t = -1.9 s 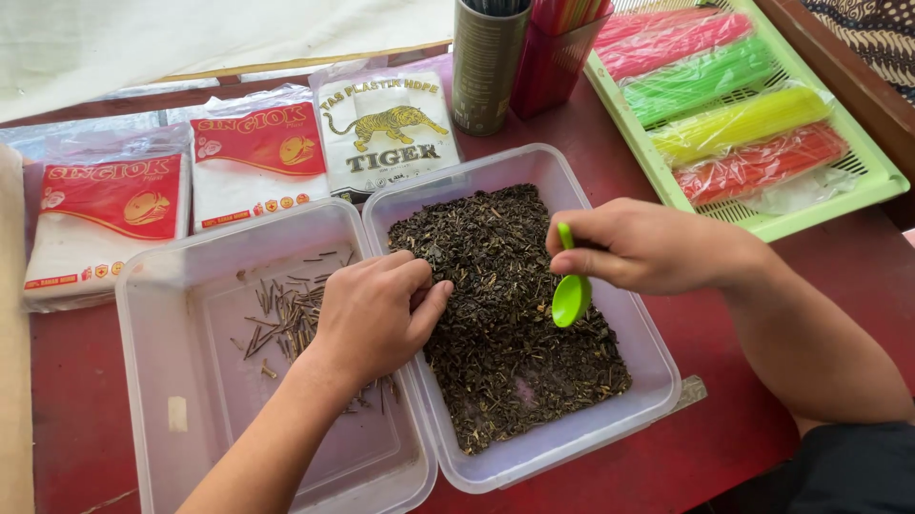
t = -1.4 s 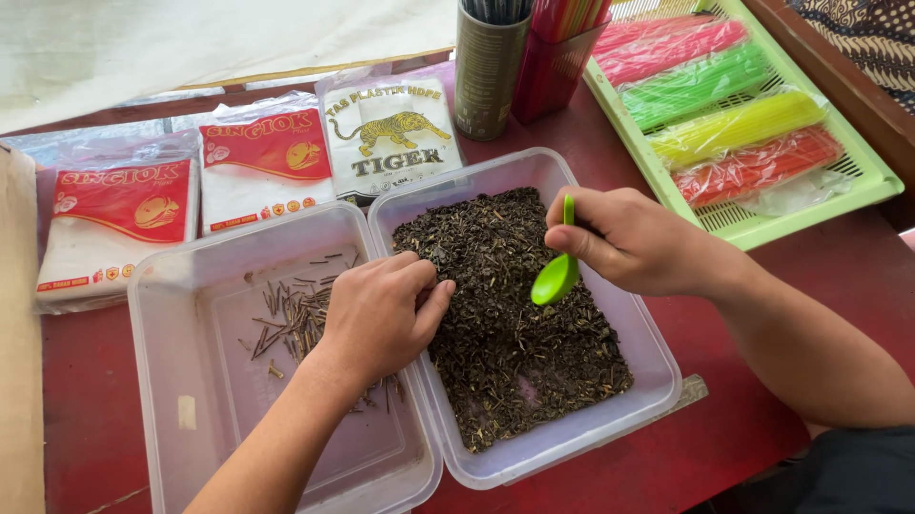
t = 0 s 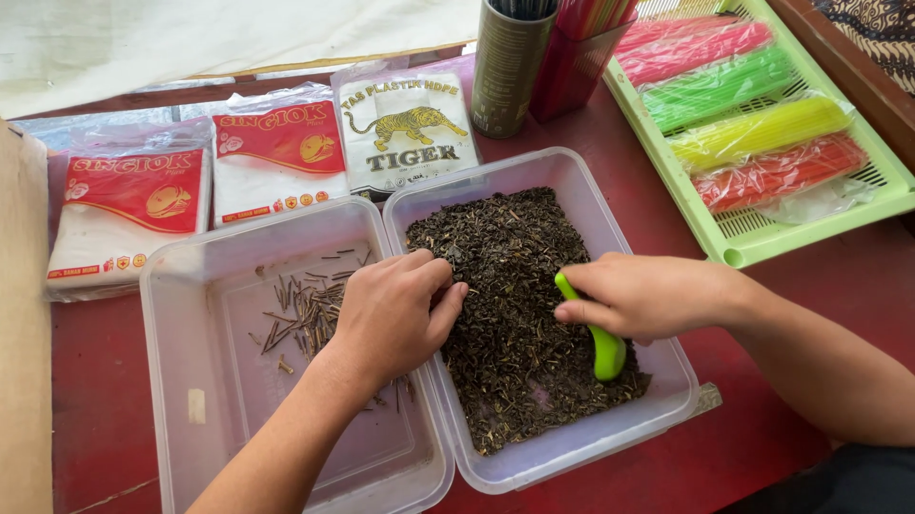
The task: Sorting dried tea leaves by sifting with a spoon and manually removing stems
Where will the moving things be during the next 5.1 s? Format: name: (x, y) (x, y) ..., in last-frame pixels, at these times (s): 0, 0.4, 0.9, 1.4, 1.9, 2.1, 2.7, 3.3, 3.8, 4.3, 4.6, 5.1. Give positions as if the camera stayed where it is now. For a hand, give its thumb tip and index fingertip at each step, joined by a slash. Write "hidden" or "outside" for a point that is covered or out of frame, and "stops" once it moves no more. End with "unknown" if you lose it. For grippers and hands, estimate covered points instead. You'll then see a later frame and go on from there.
green plastic spoon: (599, 336) (574, 260) (556, 236) (596, 252) (563, 228) (550, 230) (560, 228) (549, 251) (529, 259) (524, 253) (533, 242) (534, 241)
left hand: (460, 288)/(436, 296) (459, 285)/(436, 295) (456, 273)/(432, 295) (442, 268)/(429, 277) (451, 281)/(456, 249) (452, 280)/(457, 252) (450, 280)/(455, 263) (460, 269)/(453, 273) (448, 280)/(450, 271) (436, 275)/(437, 263) (433, 275)/(437, 265) (444, 280)/(450, 271)
right hand: (561, 303)/(589, 315) (555, 230)/(576, 237) (550, 219)/(561, 217) (575, 235)/(603, 235) (550, 216)/(561, 214) (553, 223)/(550, 219) (577, 245)/(565, 226) (582, 277)/(564, 260) (573, 302)/(538, 274) (556, 294)/(528, 273) (566, 280)/(541, 260) (567, 281)/(541, 261)

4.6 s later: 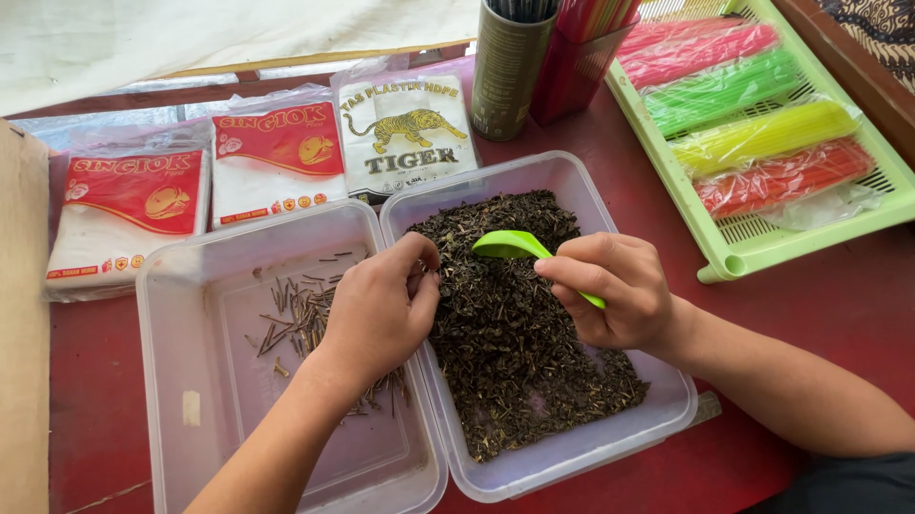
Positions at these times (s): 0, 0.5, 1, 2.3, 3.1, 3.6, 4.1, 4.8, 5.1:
green plastic spoon: (529, 248) (530, 247) (536, 241) (538, 237) (539, 225) (505, 235) (507, 242) (504, 243) (512, 246)
left hand: (430, 279)/(434, 269) (441, 285)/(447, 275) (440, 267)/(443, 268) (446, 285)/(446, 280) (446, 287)/(442, 284) (447, 289)/(442, 286) (445, 287)/(442, 286) (448, 287)/(455, 283) (447, 281)/(443, 275)
right hand: (562, 287)/(537, 266) (563, 288)/(537, 267) (569, 282)/(546, 259) (572, 274)/(554, 255) (568, 260)/(552, 242) (536, 260)/(514, 244) (541, 255)/(519, 239) (542, 255)/(518, 236) (551, 251)/(528, 240)

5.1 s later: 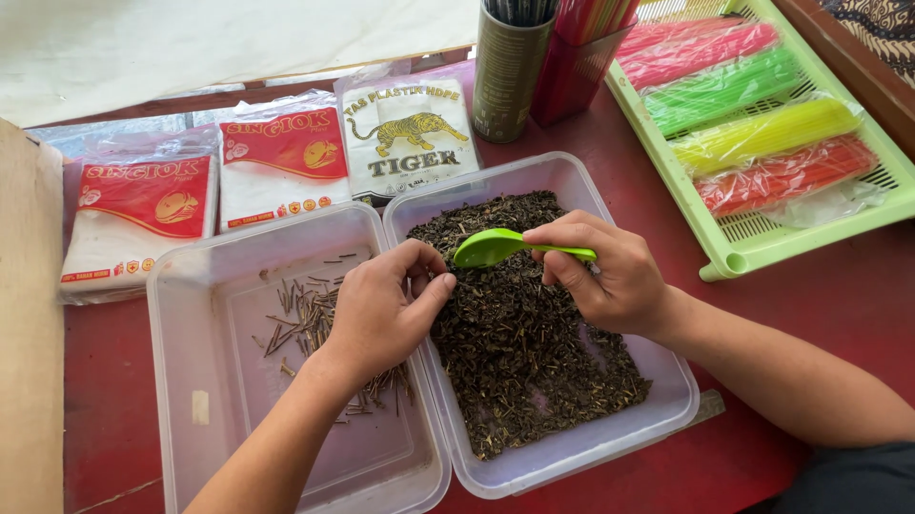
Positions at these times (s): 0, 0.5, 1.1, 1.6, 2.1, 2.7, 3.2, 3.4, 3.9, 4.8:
green plastic spoon: (512, 244) (521, 242) (516, 249) (524, 234) (523, 242) (515, 218) (493, 230) (511, 244) (483, 232) (531, 238)
left hand: (448, 280)/(444, 274) (457, 276)/(449, 272) (467, 281)/(452, 283) (449, 270)/(453, 272) (447, 260)/(446, 280) (442, 271)/(446, 273) (437, 273)/(441, 276) (433, 270)/(436, 275) (427, 260)/(431, 271) (438, 258)/(434, 276)
right hand: (550, 249)/(528, 238) (562, 225)/(542, 224) (557, 234)/(537, 233) (568, 228)/(547, 224) (563, 258)/(544, 243) (553, 249)/(527, 225) (530, 260)/(499, 236) (551, 262)/(524, 245) (525, 254)/(494, 232) (588, 234)/(555, 229)

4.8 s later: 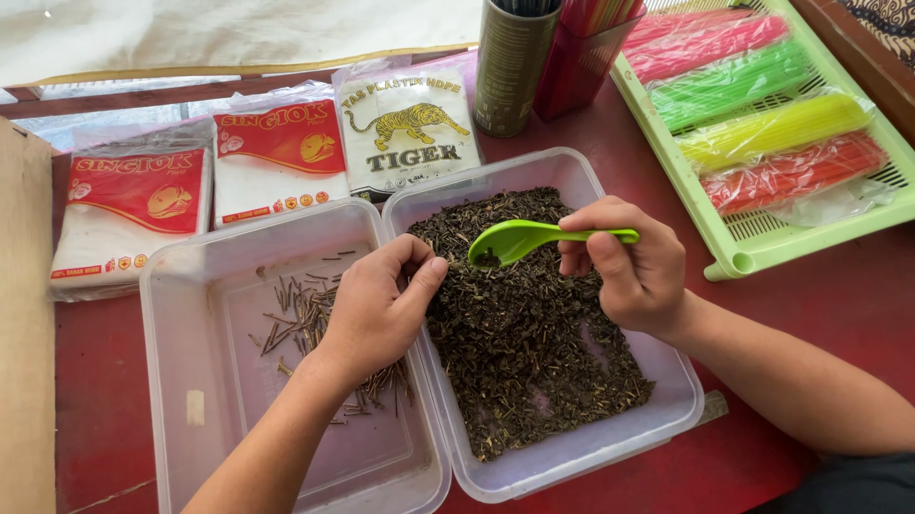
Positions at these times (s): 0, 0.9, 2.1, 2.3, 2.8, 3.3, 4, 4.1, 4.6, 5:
green plastic spoon: (535, 237) (533, 237) (523, 230) (523, 226) (526, 228) (523, 230) (515, 237) (515, 238) (527, 229) (522, 246)
left hand: (439, 257)/(435, 275) (432, 259)/(436, 266) (430, 255)/(440, 276) (429, 251)/(439, 278) (413, 272)/(405, 291) (391, 304)/(368, 329) (458, 280)/(468, 265) (461, 282)/(470, 267) (465, 281)/(474, 256) (473, 271)/(456, 271)
right hand: (594, 234)/(560, 228) (581, 239)/(559, 231) (570, 240)/(550, 226) (574, 239)/(551, 226) (573, 237)/(553, 226) (575, 236)/(554, 226) (558, 239)/(537, 231) (559, 238)/(539, 233) (576, 212)/(553, 214) (571, 231)/(550, 231)

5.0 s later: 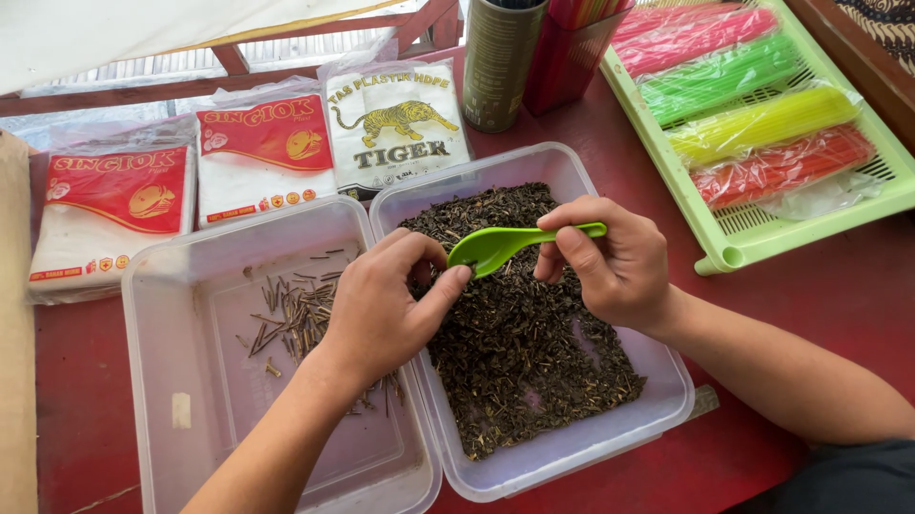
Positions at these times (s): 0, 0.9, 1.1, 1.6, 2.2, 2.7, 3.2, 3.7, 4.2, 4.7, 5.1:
green plastic spoon: (512, 243) (508, 253) (511, 249) (530, 229) (553, 236) (560, 240) (539, 236) (527, 236) (500, 214) (499, 230) (512, 236)
left hand: (463, 269)/(445, 269) (464, 274)/(444, 280) (457, 274)/(446, 280) (444, 274)/(446, 272) stops
right hand: (561, 228)/(540, 228) (555, 249)/(536, 241) (563, 242)/(544, 237) (568, 233)/(563, 226) (591, 211)/(579, 215) (597, 197)/(584, 209) (582, 218)/(568, 220) (544, 230)/(552, 223) (541, 225)/(515, 210) (538, 229)/(512, 223) (555, 221)/(527, 228)

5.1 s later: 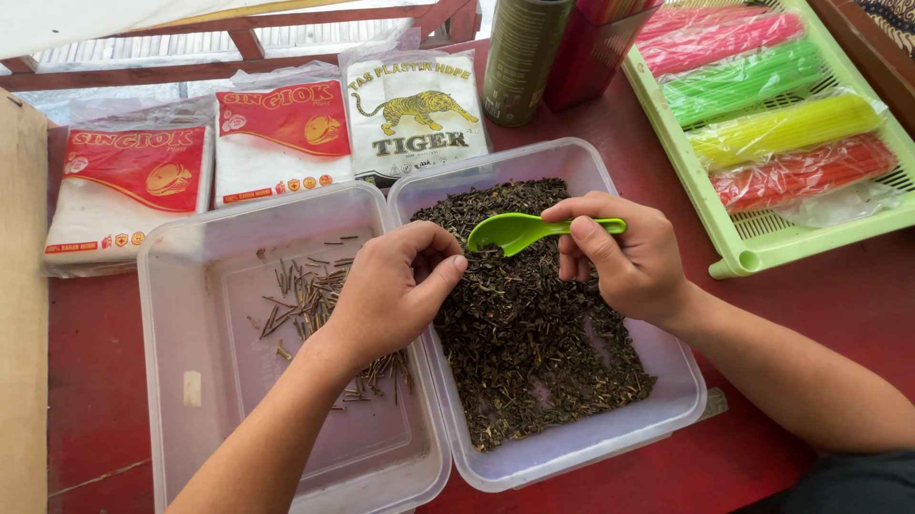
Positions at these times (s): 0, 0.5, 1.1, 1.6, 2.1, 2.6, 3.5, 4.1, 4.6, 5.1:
green plastic spoon: (532, 230) (537, 239) (545, 237) (546, 238) (550, 238) (557, 247) (550, 254) (551, 243) (544, 254) (545, 220)
left hand: (460, 259)/(460, 263) (458, 272)/(464, 263) (421, 274)/(417, 273) (357, 313)/(347, 329) (457, 296)/(467, 275) (458, 309)/(475, 278) (459, 309)/(485, 270) (464, 306)/(487, 256) (488, 282)/(474, 278) (455, 270)/(460, 276)
right hand: (577, 216)/(547, 222) (589, 225)/(558, 231) (599, 236)/(567, 235) (598, 237)/(566, 236) (595, 240)/(566, 235) (604, 262)/(574, 247) (588, 243)/(564, 247) (597, 219)/(572, 231) (596, 228)/(567, 239) (603, 233)/(579, 222)

